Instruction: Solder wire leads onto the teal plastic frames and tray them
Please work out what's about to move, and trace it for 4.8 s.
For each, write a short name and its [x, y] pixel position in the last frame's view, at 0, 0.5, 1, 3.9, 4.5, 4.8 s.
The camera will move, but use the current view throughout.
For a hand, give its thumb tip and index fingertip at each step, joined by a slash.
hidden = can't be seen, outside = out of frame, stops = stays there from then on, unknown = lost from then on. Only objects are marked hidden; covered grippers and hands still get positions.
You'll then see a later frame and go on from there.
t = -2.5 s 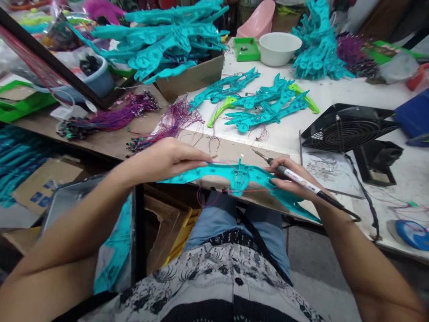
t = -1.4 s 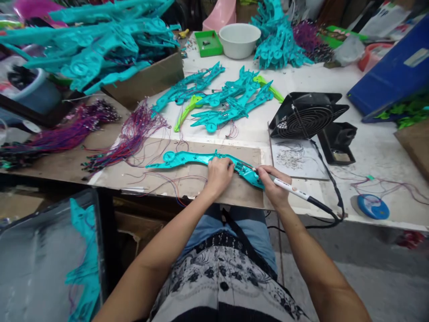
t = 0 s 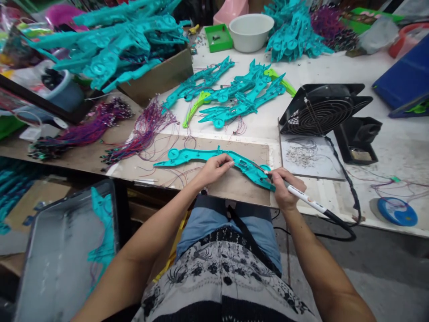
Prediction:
white-handled soldering iron: [295, 191] [292, 192] [292, 190] [292, 182] [267, 182] [262, 183]
teal plastic bow frame: [219, 157] [219, 157] [214, 161] [202, 157] [215, 160] [212, 158]
left hand: [233, 163]/[231, 167] [231, 164]/[228, 168] [189, 158]/[187, 161] [161, 118]/[164, 117] unknown
right hand: [272, 174]/[266, 176] [269, 175]/[264, 179] [273, 174]/[268, 173] [279, 162]/[277, 156] [250, 179]/[253, 164] [246, 178]/[250, 164]

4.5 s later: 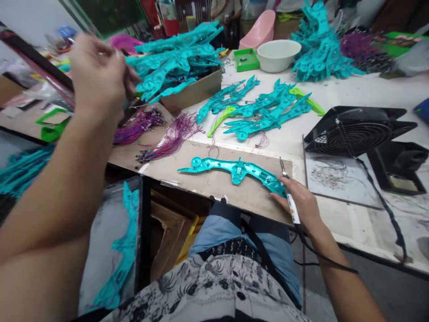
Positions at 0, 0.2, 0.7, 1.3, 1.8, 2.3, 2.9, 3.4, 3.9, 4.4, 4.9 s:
white-handled soldering iron: [290, 199] [285, 199] [308, 194] [269, 171] [268, 188] [381, 211] [375, 205] [340, 217] [304, 200] [298, 198] [305, 200]
right hand: [272, 193]/[276, 179] [268, 191]/[272, 178] [295, 177]/[294, 169] [242, 165]/[250, 153] [242, 169]/[247, 162] [365, 184]/[357, 180] [356, 179]/[348, 178] [315, 193]/[308, 189] [278, 183]/[272, 178] [275, 182]/[268, 179] [281, 181]/[274, 178]

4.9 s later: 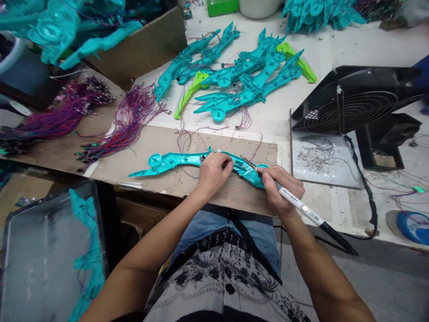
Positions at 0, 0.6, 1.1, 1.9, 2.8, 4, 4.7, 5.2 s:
white-handled soldering iron: [292, 199] [250, 170] [272, 177] [292, 212] [304, 209] [272, 207] [238, 247] [229, 221]
teal plastic bow frame: [208, 159] [206, 159] [206, 160] [209, 161] [209, 160] [204, 178] [170, 225] [162, 223]
left hand: [229, 162]/[231, 164] [230, 161]/[231, 164] [233, 164]/[233, 168] [236, 167]/[237, 171] [237, 167]/[237, 171] [231, 181]/[230, 175] [224, 195]/[205, 177] [209, 214]/[192, 188]
right hand: [264, 176]/[257, 172] [233, 158]/[228, 145] [252, 160]/[251, 145] [264, 190]/[256, 187] [275, 186]/[269, 178] [251, 198]/[257, 177] [221, 230]/[227, 215] [215, 209]/[210, 196]

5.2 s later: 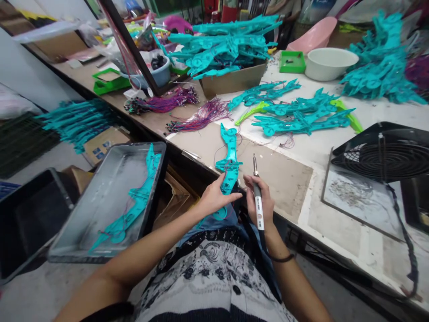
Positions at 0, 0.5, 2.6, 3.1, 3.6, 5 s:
white-handled soldering iron: [258, 202] [285, 192] [296, 191] [309, 185] [320, 187] [348, 176]
teal plastic bow frame: [229, 166] [209, 162] hidden [117, 194] stops
teal plastic bow frame: [308, 118] [308, 118] [308, 118] [308, 118] [306, 108] hidden
left hand: [240, 194]/[231, 174] [183, 201]/[184, 171] unknown
right hand: [249, 190]/[251, 178] [268, 178]/[280, 166] [283, 174]/[288, 167] [298, 169]/[299, 164] [309, 171]/[314, 162] [339, 154]/[343, 145]

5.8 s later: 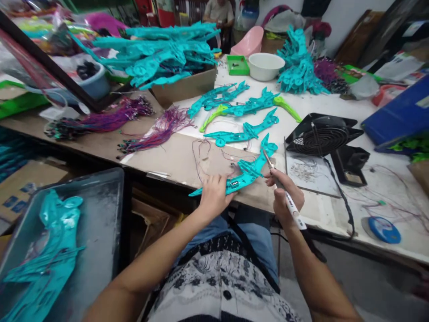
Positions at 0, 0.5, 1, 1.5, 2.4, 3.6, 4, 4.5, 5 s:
white-handled soldering iron: [288, 199] [289, 225] [287, 227] [288, 228] [280, 224] [267, 180] [267, 181] [264, 161] [293, 152]
left hand: [234, 192]/[229, 176] [242, 187]/[242, 186] [240, 184]/[238, 188] [236, 183]/[236, 185] [230, 187]/[231, 191] [234, 167]/[235, 158] [225, 159]/[224, 163] [224, 167]/[222, 169] [238, 172]/[239, 164]
right hand: [276, 189]/[270, 171] [269, 207]/[264, 203] [266, 209]/[261, 203] [266, 209]/[261, 203] [257, 205]/[251, 203] [257, 174]/[258, 164] [257, 170]/[256, 162] [249, 152]/[251, 145] [275, 141]/[284, 134]

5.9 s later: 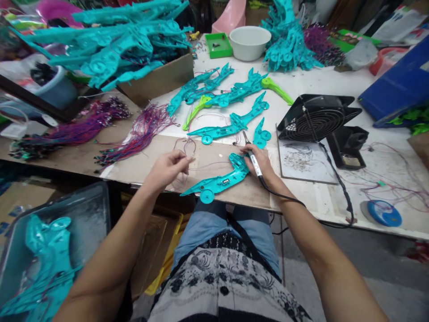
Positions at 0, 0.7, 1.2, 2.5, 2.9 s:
left hand: [189, 157]/[184, 163] [231, 166]/[226, 168] [232, 163]/[226, 169] [229, 160]/[222, 168] [222, 156]/[218, 163]

